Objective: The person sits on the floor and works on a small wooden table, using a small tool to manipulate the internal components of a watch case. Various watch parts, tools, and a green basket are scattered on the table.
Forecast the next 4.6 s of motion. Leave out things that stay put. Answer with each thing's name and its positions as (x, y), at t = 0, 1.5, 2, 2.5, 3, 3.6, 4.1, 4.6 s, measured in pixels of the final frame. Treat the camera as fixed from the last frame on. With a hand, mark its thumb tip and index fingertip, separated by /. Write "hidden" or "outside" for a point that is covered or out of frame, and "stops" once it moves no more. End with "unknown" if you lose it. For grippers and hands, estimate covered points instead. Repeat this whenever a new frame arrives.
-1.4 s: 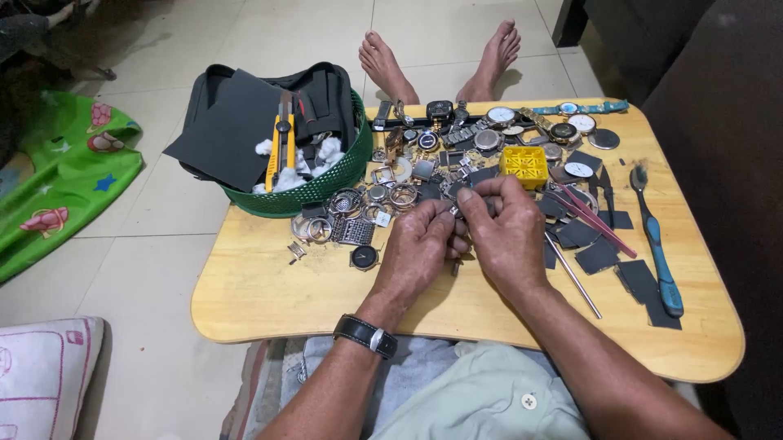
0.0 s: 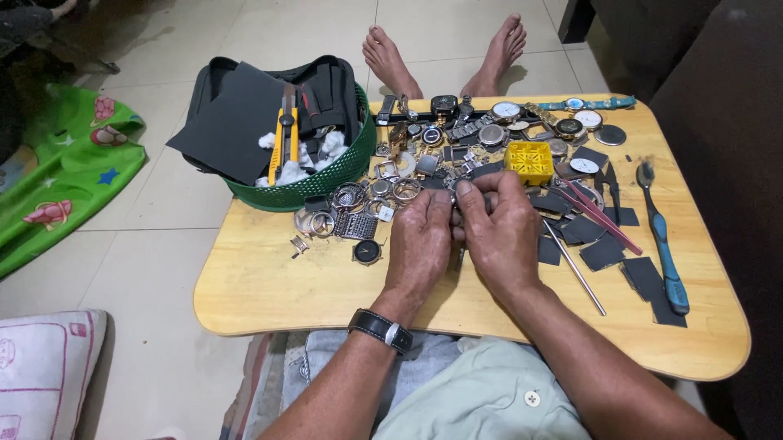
right hand: (461, 184)/(468, 186) (462, 185)/(468, 183) (466, 181)/(470, 178) (462, 185)/(470, 183) (464, 181)/(471, 179) (466, 180)/(474, 184) (475, 178)/(476, 179) (465, 181)/(466, 180)

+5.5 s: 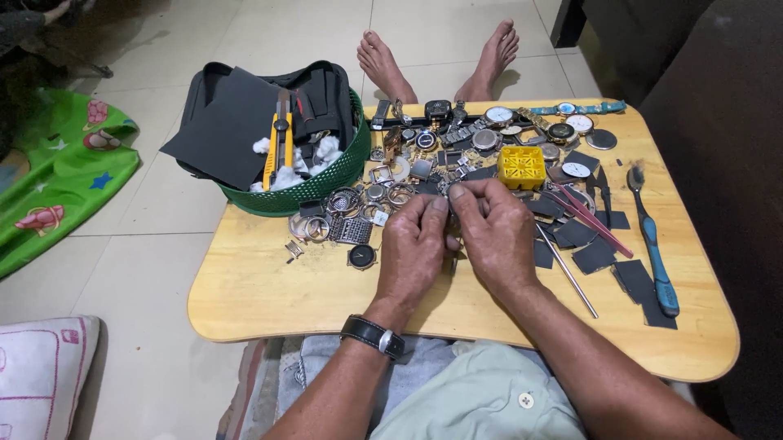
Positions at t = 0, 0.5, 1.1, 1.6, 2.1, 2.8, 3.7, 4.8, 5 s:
left hand: (440, 202)/(456, 211) (444, 203)/(461, 212) (449, 205)/(465, 215) (443, 201)/(460, 212) (439, 210)/(457, 197) (453, 219)/(464, 198) (453, 198)/(462, 214) (438, 203)/(453, 216) (436, 203)/(453, 212)
right hand: (457, 192)/(455, 194) (459, 188)/(455, 193) (465, 187)/(461, 188) (457, 189)/(456, 190) (467, 184)/(467, 184) (470, 184)/(468, 184) (458, 187)/(458, 185) (467, 179)/(464, 179) (464, 189)/(460, 189)

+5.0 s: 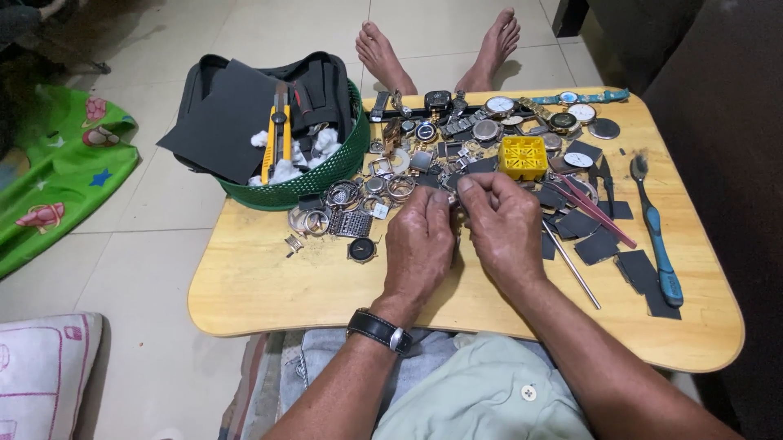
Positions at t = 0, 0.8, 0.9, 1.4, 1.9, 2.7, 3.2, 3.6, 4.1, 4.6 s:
silver metal watch case: (454, 202) (462, 204) stops
left hand: (436, 199)/(454, 208) (447, 197)/(461, 208) (448, 198)/(463, 209) (442, 195)/(460, 207) (441, 193)/(457, 202) (440, 195)/(455, 203) (442, 192)/(456, 204) (444, 195)/(457, 211) (456, 199)/(470, 218) (448, 196)/(464, 217)
right hand: (465, 185)/(461, 185) (467, 183)/(467, 180) (472, 179)/(472, 173) (470, 184)/(463, 184) (469, 178)/(469, 171) (467, 185)/(467, 182) (466, 185)/(467, 179) (465, 185)/(469, 175) (481, 181)/(495, 169) (464, 178)/(479, 181)

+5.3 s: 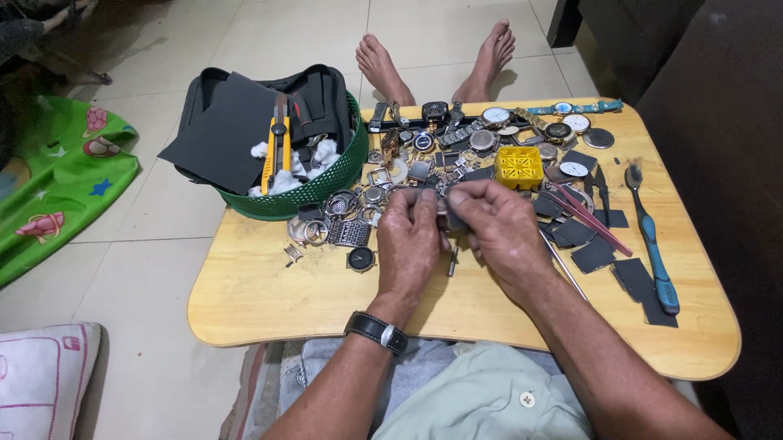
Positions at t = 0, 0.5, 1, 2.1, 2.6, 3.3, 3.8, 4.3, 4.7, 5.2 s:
silver metal watch case: (442, 209) (451, 216) (447, 215) (454, 215) (465, 224) (456, 218) (453, 217) (444, 208) (449, 212) (453, 209)
small dark sandpaper piece: (454, 214) (456, 204) (454, 209) (468, 206) (467, 202) (460, 199) (462, 202) (466, 204) stops
left hand: (426, 194)/(434, 201) (436, 197)/(449, 216) (431, 194)/(443, 214) (435, 192)/(450, 212) (443, 196)/(458, 219) (433, 189)/(452, 214) (429, 191)/(443, 208) (417, 188)/(433, 200) (428, 189)/(445, 198) (430, 192)/(445, 202)

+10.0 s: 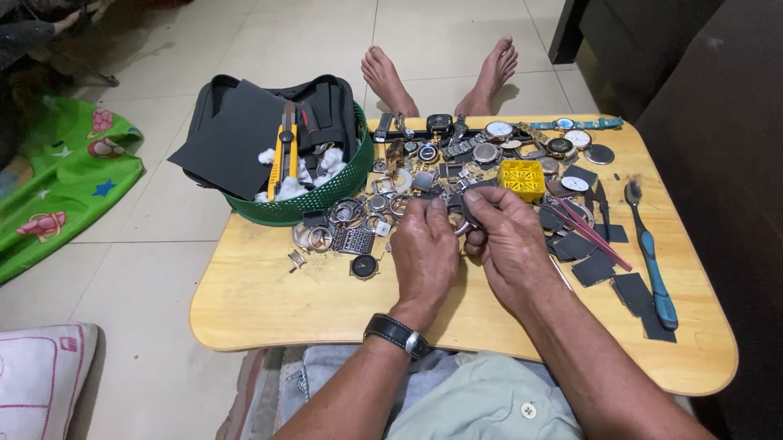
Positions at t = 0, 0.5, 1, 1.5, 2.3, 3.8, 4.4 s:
silver metal watch case: (458, 221) (471, 230) (452, 215) (466, 222) (468, 230) (478, 234) (459, 222)
left hand: (434, 204)/(446, 213) (444, 206)/(457, 219) (429, 199)/(441, 207) (443, 203)/(453, 212) (446, 204)/(459, 220) (455, 208)/(466, 222) (436, 202)/(449, 215)

